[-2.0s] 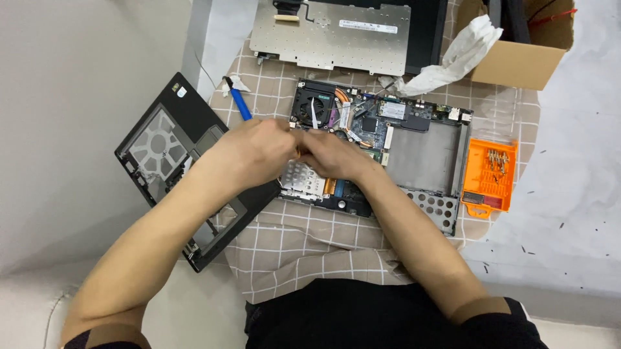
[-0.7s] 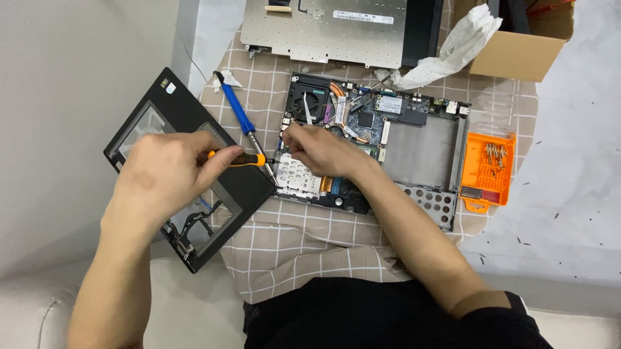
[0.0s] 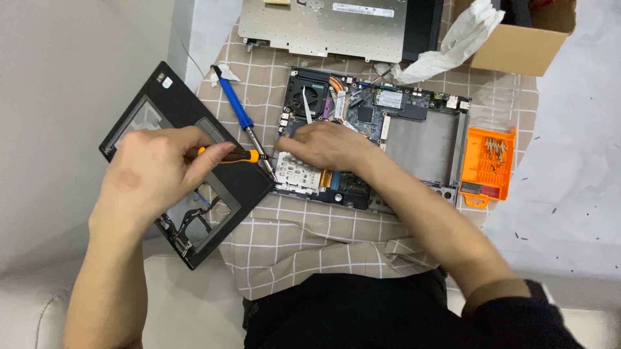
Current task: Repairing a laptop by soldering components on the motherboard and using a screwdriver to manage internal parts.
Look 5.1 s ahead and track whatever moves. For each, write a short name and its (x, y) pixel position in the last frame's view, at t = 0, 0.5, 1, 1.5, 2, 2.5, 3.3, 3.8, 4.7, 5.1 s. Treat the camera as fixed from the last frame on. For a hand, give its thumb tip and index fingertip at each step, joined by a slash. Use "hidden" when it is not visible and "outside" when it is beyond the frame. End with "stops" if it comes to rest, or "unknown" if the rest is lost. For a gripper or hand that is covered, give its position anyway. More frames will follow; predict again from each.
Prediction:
orange and black screwdriver: (229, 153) (220, 134) (255, 133) (268, 128) (266, 123) (291, 130) hidden hidden (294, 139) hidden
left hand: (226, 144)/(206, 155) (213, 139)/(202, 123) (266, 141)/(260, 128) (277, 134)/(267, 112) (275, 129)/(266, 106) (286, 134)/(300, 122) (291, 136)/(282, 134) (297, 137)/(283, 136) (282, 128)/(283, 138) (296, 143)/(274, 144)
right hand: (300, 151)/(289, 147) (309, 170)/(298, 153) (306, 177)/(301, 146) (303, 165)/(309, 143) (304, 158)/(309, 141) (315, 142)/(303, 121) (294, 154)/(293, 137) (291, 152)/(292, 138) (293, 158)/(285, 132) (291, 157)/(291, 146)

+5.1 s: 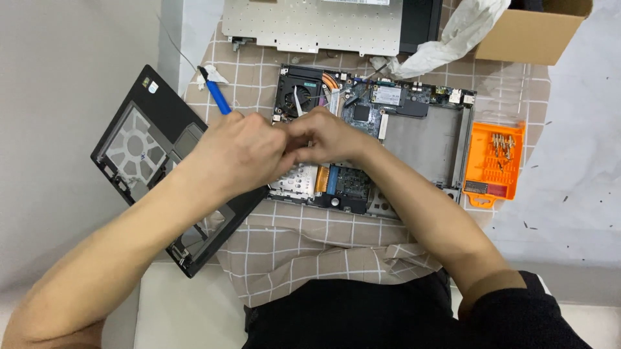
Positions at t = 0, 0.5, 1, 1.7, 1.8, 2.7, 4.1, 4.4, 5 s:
orange and black screwdriver: hidden hidden hidden hidden hidden (213, 158) (199, 81) (201, 77) (193, 79)
left hand: (287, 151)/(264, 152) (287, 137)/(264, 139) (276, 143)/(273, 142) (289, 142)/(260, 145) (280, 137)/(255, 147) (212, 176)/(207, 141) (198, 87)/(202, 74) (204, 85)/(200, 71) (209, 78)/(209, 73)
right hand: (283, 164)/(282, 152) (279, 159)/(278, 144) (281, 157)/(281, 152) (289, 158)/(285, 155) (287, 159)/(288, 156) (282, 152)/(284, 152) (295, 165)/(289, 155) (284, 181)/(286, 155) (244, 97)/(238, 88)

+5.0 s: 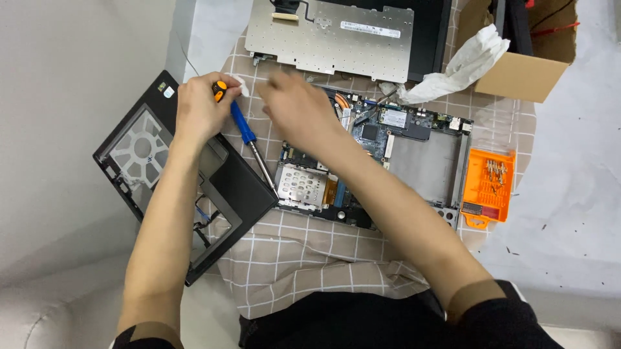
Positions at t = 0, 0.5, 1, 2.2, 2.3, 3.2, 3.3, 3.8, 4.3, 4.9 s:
orange and black screwdriver: (219, 90) (199, 93) (222, 149) (274, 165) (271, 164) (262, 158) (262, 160) (267, 162) (265, 159) (279, 162)
small white tissue scrap: (241, 85) (255, 97) (275, 94) stops
left hand: (234, 90)/(235, 85) (220, 93)/(220, 89) (251, 141)/(253, 137) (284, 157)/(293, 154) (282, 156)/(292, 154) (279, 154)/(285, 150) (276, 154)/(283, 150) (286, 159)/(289, 158) (281, 159)/(288, 152) (290, 168)/(297, 154)
right hand: (270, 111)/(264, 101) (260, 103)/(268, 98) (285, 138)/(279, 104) (312, 204)/(317, 166) (308, 201)/(313, 164) (308, 195)/(313, 169) (309, 193)/(314, 169) (306, 191)/(312, 170) (301, 192)/(300, 165) (309, 179)/(313, 163)

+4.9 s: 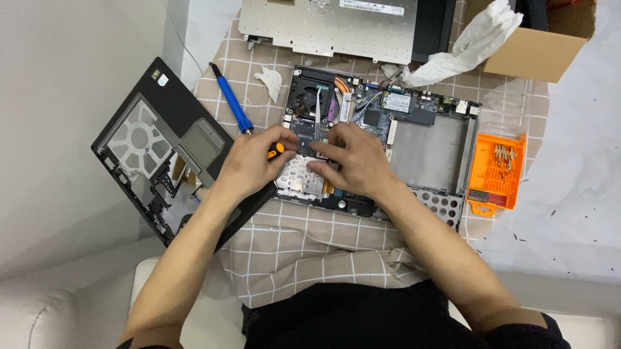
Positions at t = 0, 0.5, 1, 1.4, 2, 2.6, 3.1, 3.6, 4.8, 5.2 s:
orange and black screwdriver: (276, 150) (283, 157) (272, 155) (268, 153) (242, 153) (223, 143) (245, 139) (245, 138) (256, 146) (257, 143)
left hand: (288, 156)/(294, 141) (281, 166)/(292, 145) (276, 166)/(286, 128) (278, 168)/(277, 127) (256, 126)/(269, 129) (213, 136)/(225, 138) (264, 139)/(241, 127) (264, 138)/(242, 128) (276, 146)/(254, 137) (275, 144)/(251, 136)
right hand: (308, 167)/(312, 150) (302, 174)/(303, 158) (301, 172)/(303, 158) (301, 176)/(299, 156) (299, 175)/(299, 159) (297, 173)/(299, 158) (298, 166)/(297, 155) (304, 164)/(302, 150) (295, 169)/(293, 147) (297, 170)/(293, 147)

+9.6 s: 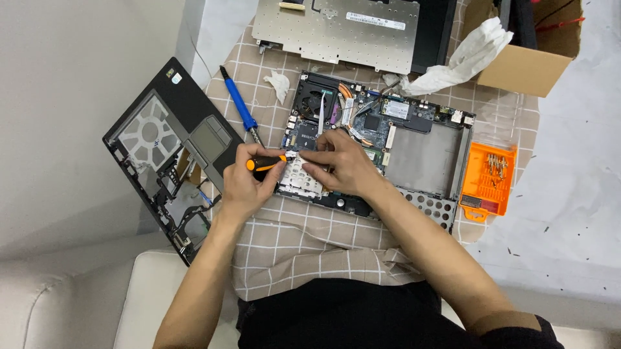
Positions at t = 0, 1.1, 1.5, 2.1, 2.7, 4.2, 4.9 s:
orange and black screwdriver: (266, 162) (265, 158) (266, 156) (294, 140) (298, 141) hidden hidden
left hand: (282, 161)/(263, 155) (282, 157)/(263, 150) (282, 154)/(263, 147) (293, 155)/(298, 138) (300, 160)/(302, 139) (305, 142)/(290, 140) (307, 143)/(280, 143)
right hand: (306, 166)/(302, 158) (298, 177)/(300, 154) (302, 174)/(305, 152) (302, 175)/(306, 157) (302, 162)/(307, 138) (297, 155)/(304, 142) (299, 161)/(300, 150)

